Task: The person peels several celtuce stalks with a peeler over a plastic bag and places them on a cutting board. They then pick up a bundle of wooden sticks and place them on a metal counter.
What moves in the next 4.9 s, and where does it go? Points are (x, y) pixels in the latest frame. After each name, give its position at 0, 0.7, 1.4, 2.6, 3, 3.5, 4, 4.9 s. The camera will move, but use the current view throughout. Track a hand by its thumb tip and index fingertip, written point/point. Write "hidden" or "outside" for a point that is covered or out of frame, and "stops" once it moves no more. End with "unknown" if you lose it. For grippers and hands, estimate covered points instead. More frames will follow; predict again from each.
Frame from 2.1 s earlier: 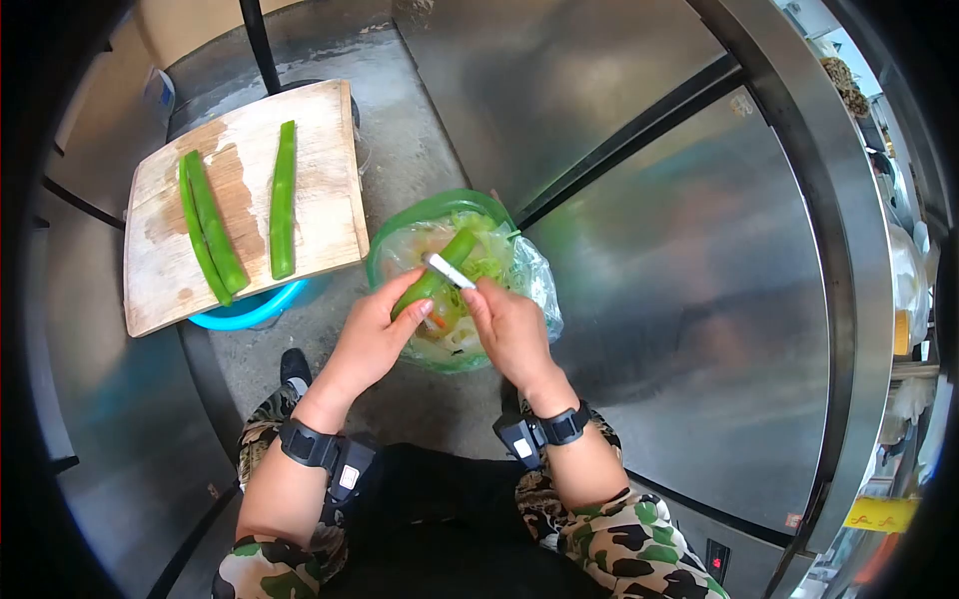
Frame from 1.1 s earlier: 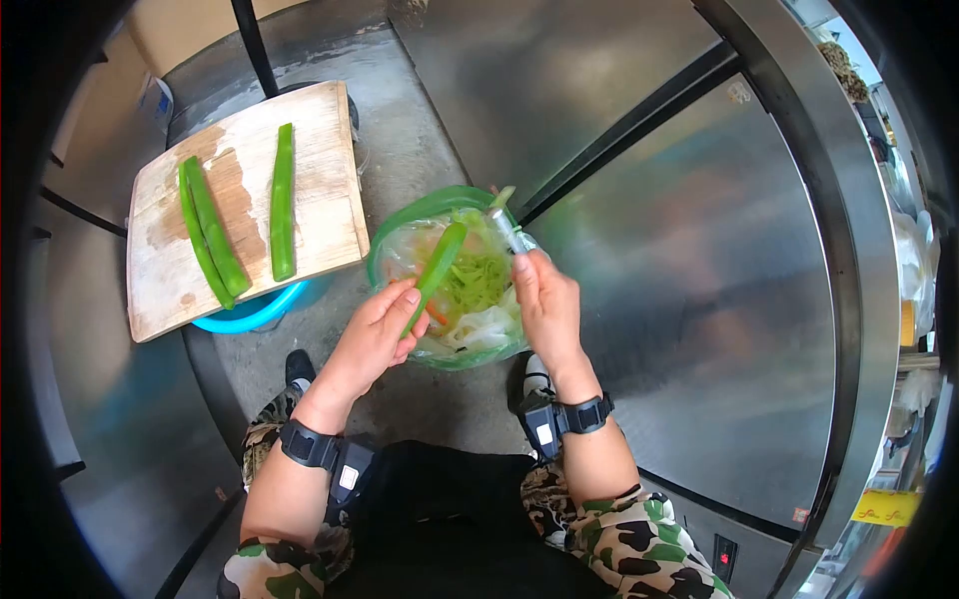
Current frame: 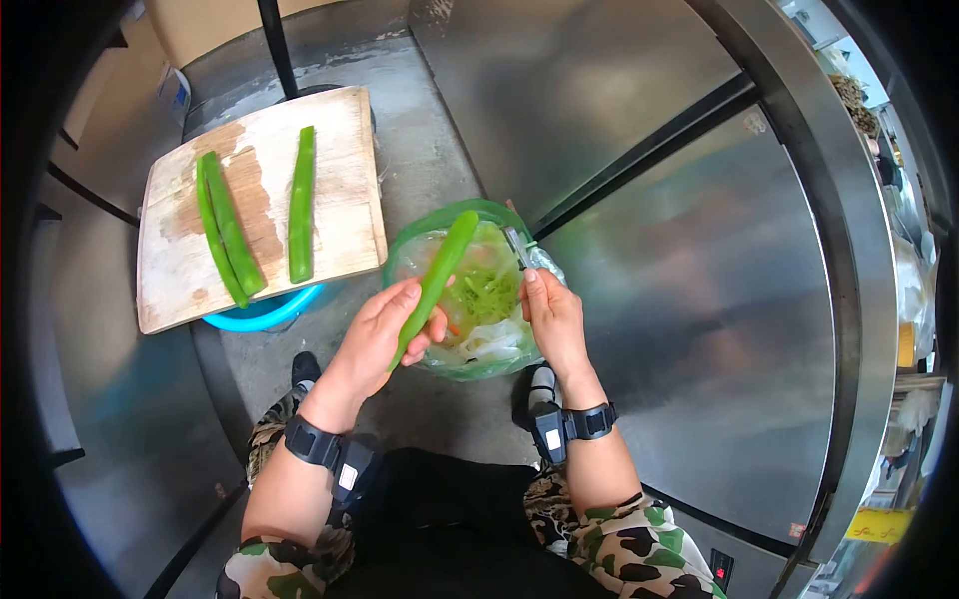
metal peeler: (520, 252) (458, 294) (484, 279) (462, 303) (453, 307) (449, 311) (444, 310) (567, 243)
short celtuce stalk: (435, 285) (443, 279) (283, 214) (259, 231) (259, 231) (274, 213) (283, 219) (283, 219)
thin curved celtuce stalk: (211, 235) (211, 235) (211, 235) (211, 235) (211, 235) (211, 235) (211, 223) (486, 328)
left hand: (417, 286)/(448, 279) (415, 283)/(443, 278) (264, 230)/(284, 242) (240, 274)/(221, 257) (238, 275)/(216, 250) (275, 269)/(262, 231) (236, 278)/(203, 252) (457, 365)/(475, 342)
right hand: (530, 271)/(528, 297) (474, 311)/(487, 315) (498, 297)/(512, 306) (478, 318)/(490, 317) (470, 324)/(483, 320) (467, 330)/(478, 325) (464, 329)/(475, 325) (536, 269)/(511, 262)

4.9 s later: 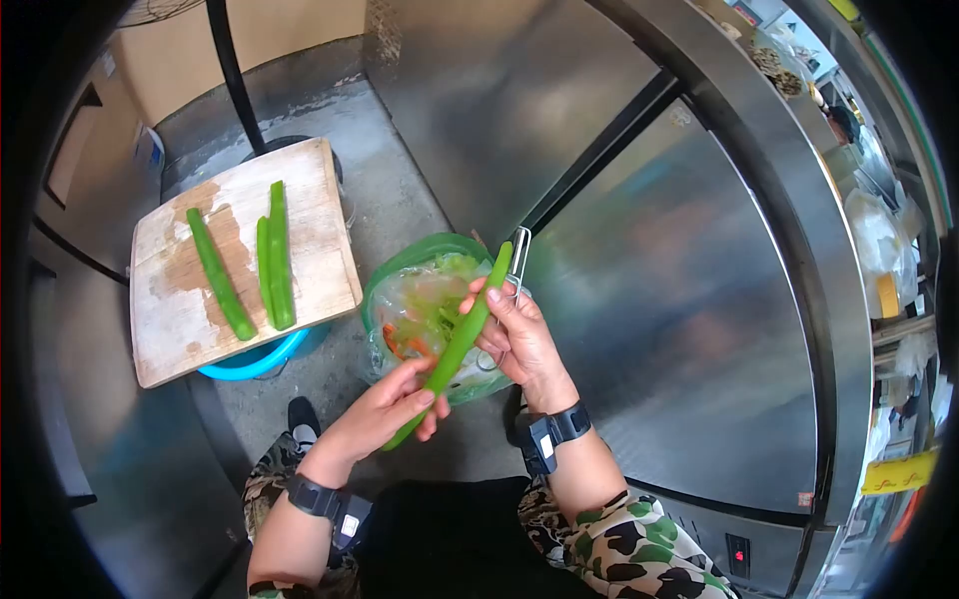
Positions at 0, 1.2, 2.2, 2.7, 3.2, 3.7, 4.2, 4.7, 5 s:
metal peeler: (518, 262) (470, 289) (409, 328) (474, 300) (429, 303) (481, 290) (430, 400) (497, 288) (447, 312)
thin curved celtuce stalk: (456, 350) (360, 351) (351, 347) (337, 355) (345, 348) (386, 368) (364, 421) (386, 382) (391, 384)
left hand: (432, 387)/(448, 365) (391, 338)/(405, 325) (396, 354)/(396, 327) (379, 341)/(391, 339) (377, 333)/(399, 341) (410, 369)/(414, 382) (402, 433)/(388, 431) (419, 382)/(426, 406) (411, 350)/(428, 380)
right hand: (493, 291)/(471, 287) (479, 309)/(482, 325) (429, 342)/(437, 344) (485, 311)/(494, 320) (445, 322)/(447, 335) (460, 324)/(459, 329) (441, 426)/(445, 423) (479, 320)/(465, 332) (445, 323)/(451, 313)

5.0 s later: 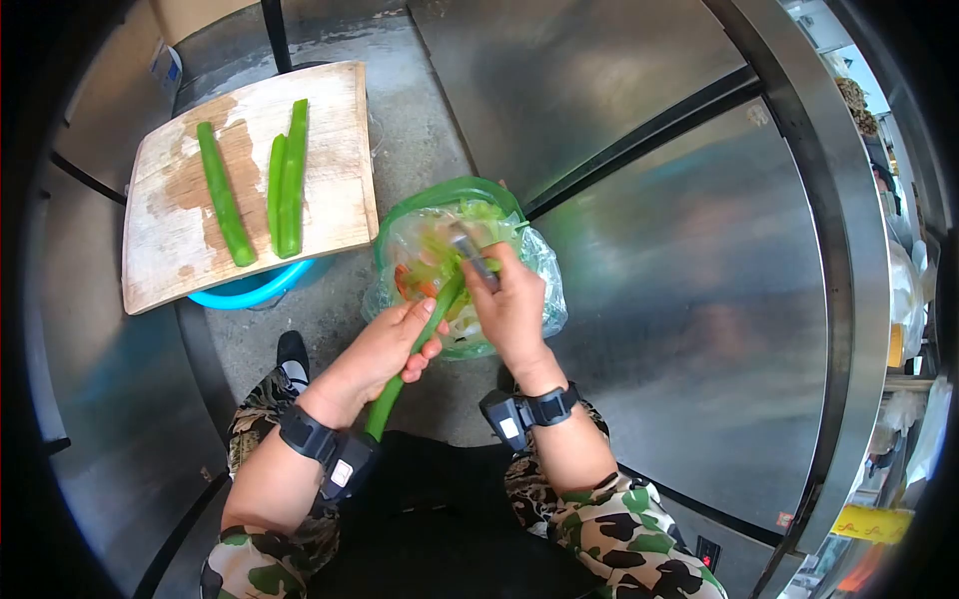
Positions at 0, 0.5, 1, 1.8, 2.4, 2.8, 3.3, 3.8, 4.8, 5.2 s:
metal peeler: (475, 261) (543, 233) (503, 237) (519, 220) (522, 219) (442, 270) (443, 278) (479, 245) (535, 217) (435, 270)
thin curved celtuce stalk: (420, 337) (389, 317) (384, 297) (406, 299) (427, 289) (414, 280) (420, 277) (417, 273) (438, 281) (426, 257)
left hand: (430, 297)/(443, 331) (393, 263)/(414, 278) (373, 251)/(393, 246) (403, 280)/(429, 277) (406, 282)/(433, 296) (400, 276)/(429, 277) (409, 276)/(428, 266) (414, 293)/(428, 268) (414, 326)/(422, 288) (393, 298)/(395, 265)
right hand: (471, 272)/(480, 262) (513, 242)/(505, 250) (494, 253)/(489, 243) (527, 243)/(519, 259) (527, 245)/(522, 256) (459, 293)/(468, 300) (462, 298)/(466, 305) (490, 271)/(491, 285) (540, 240)/(533, 256) (456, 292)/(464, 292)

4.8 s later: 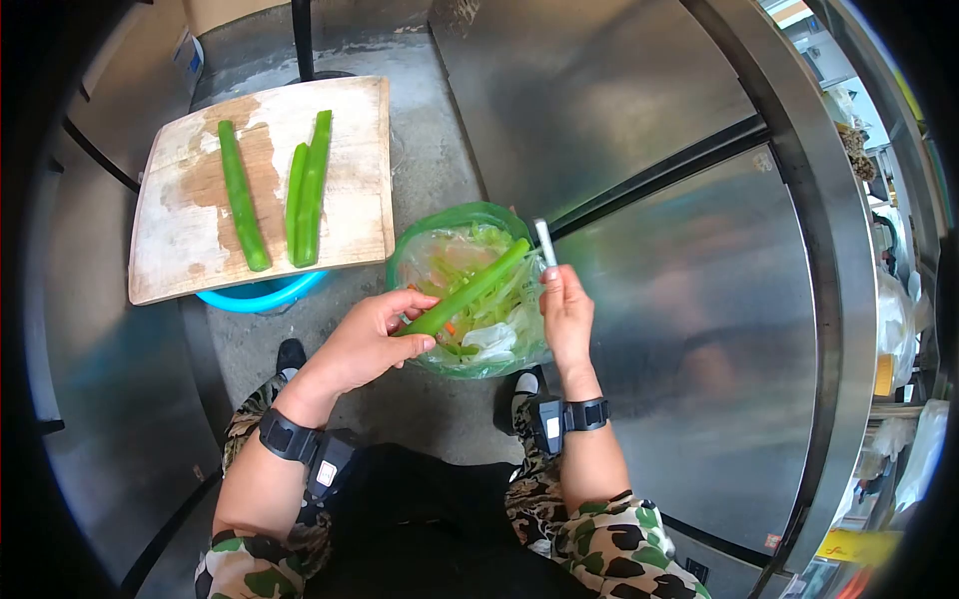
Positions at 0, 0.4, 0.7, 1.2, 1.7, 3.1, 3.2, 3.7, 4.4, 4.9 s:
metal peeler: (547, 247) (451, 292) (555, 245) (544, 248) (521, 262) (537, 253) (500, 269) (516, 258) (463, 289) (503, 263)
thin curved celtuce stalk: (454, 302) (444, 279) (453, 286) (451, 316) (418, 270) (434, 307) (426, 311) (421, 316) (417, 304) (421, 302)
left hand: (429, 344)/(438, 309) (410, 317)/(414, 284) (408, 319)/(416, 289) (426, 339)/(436, 298) (424, 269)/(438, 258) (432, 309)/(449, 297) (427, 308)/(445, 300) (422, 304)/(438, 298) (416, 300)/(430, 291) (425, 299)/(438, 288)
right hand: (551, 269)/(543, 284) (470, 314)/(477, 315) (554, 270)/(544, 282) (524, 276)/(523, 272) (486, 293)/(489, 293) (535, 278)/(531, 296) (506, 293)/(506, 311) (518, 283)/(516, 299) (471, 311)/(482, 324) (508, 288)/(510, 308)

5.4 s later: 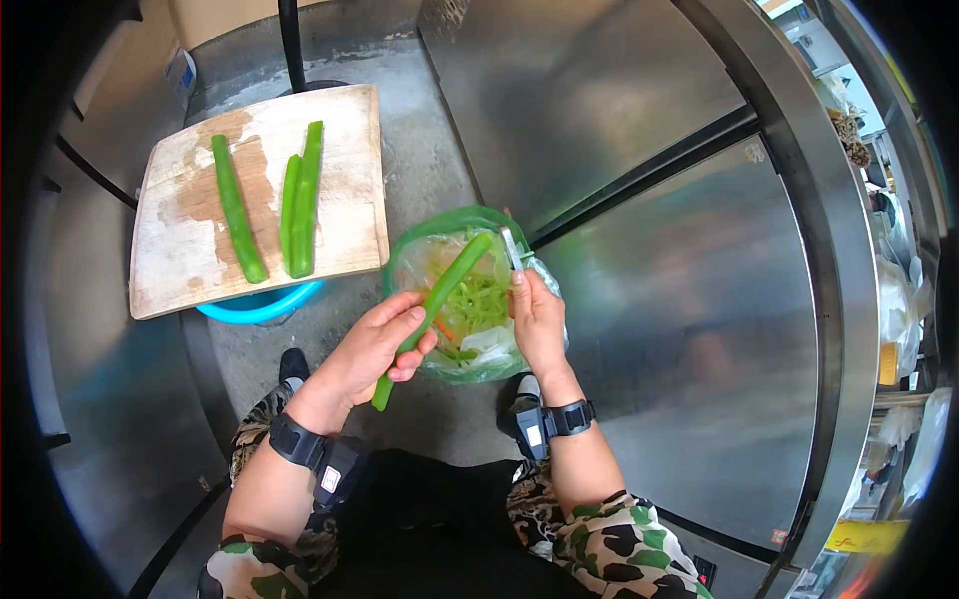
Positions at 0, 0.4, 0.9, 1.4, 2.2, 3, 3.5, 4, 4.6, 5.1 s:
metal peeler: (512, 252) (445, 303) (445, 311) (485, 276) (446, 308) (490, 267) (495, 266) (478, 279) (463, 279) (495, 269)
thin curved celtuce stalk: (426, 311) (425, 308) (422, 314) (424, 315) (427, 311) (423, 327) (396, 282) (267, 220) stops
thick long celtuce stalk: (234, 210) (234, 210) (234, 210) (234, 210) (234, 210) (234, 210) (234, 210) (234, 210) (217, 211) (437, 308)
left hand: (422, 309)/(439, 307) (419, 309)/(435, 307) (425, 309)/(438, 306) (423, 312)/(440, 305) (417, 305)/(436, 298) (421, 314)/(440, 313) (383, 284)/(408, 258) (262, 235)/(254, 204) (236, 240)/(237, 219) (442, 336)/(449, 305)
right hand: (513, 276)/(514, 292) (461, 318)/(471, 325) (459, 328)/(472, 335) (492, 301)/(497, 311) (464, 323)/(473, 331) (498, 291)/(502, 301) (502, 290)/(510, 304) (488, 301)/(499, 311) (474, 304)/(485, 313) (502, 297)/(494, 310)

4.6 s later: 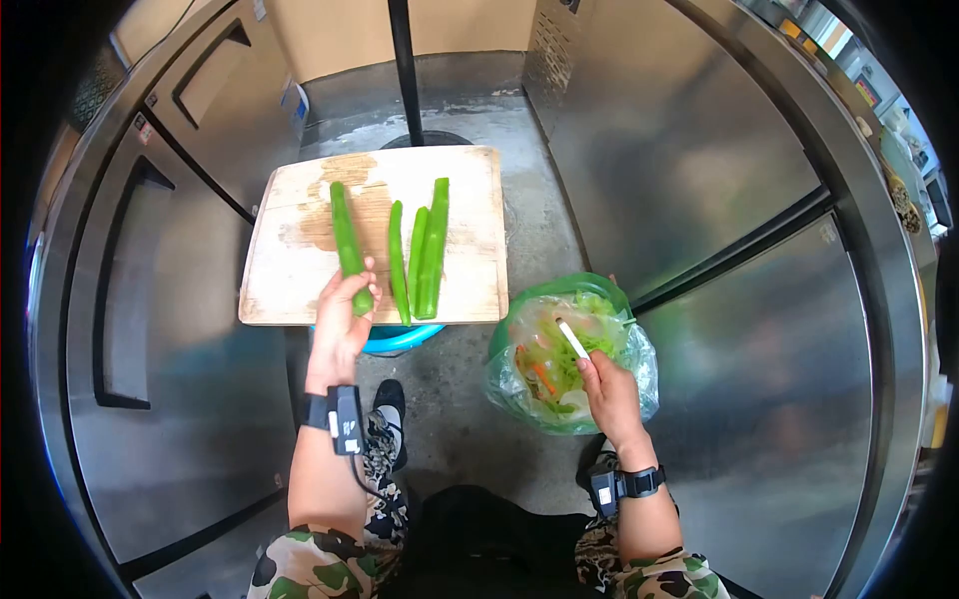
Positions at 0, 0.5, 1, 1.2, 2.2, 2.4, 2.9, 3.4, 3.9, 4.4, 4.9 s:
metal peeler: (574, 340) (605, 335) (586, 345) (624, 334) (539, 374) (604, 333) (545, 369) (602, 335) (533, 374) (595, 336) (593, 338)
thick long celtuce stalk: (349, 247) (554, 364) (540, 391) (544, 403) (523, 382) (527, 395) (530, 378) (529, 388) (525, 366) (518, 361) (532, 371)
left hand: (368, 277)/(367, 258) (555, 389)/(562, 362) (537, 428)/(549, 399) (534, 438)/(545, 409) (530, 402)/(537, 387) (532, 418)/(542, 396) (530, 383)/(538, 373) (534, 402)/(540, 378) (519, 391)/(519, 355) (516, 375)/(519, 349) (538, 377)/(544, 362)
right hand: (582, 364)/(590, 372) (609, 360)/(600, 371) (593, 365)/(596, 374) (623, 350)/(625, 363) (558, 384)/(562, 394) (606, 352)/(607, 363) (563, 381)/(566, 394) (609, 352)/(603, 368) (545, 391)/(556, 395) (607, 362)/(613, 361) (596, 365)/(595, 365)

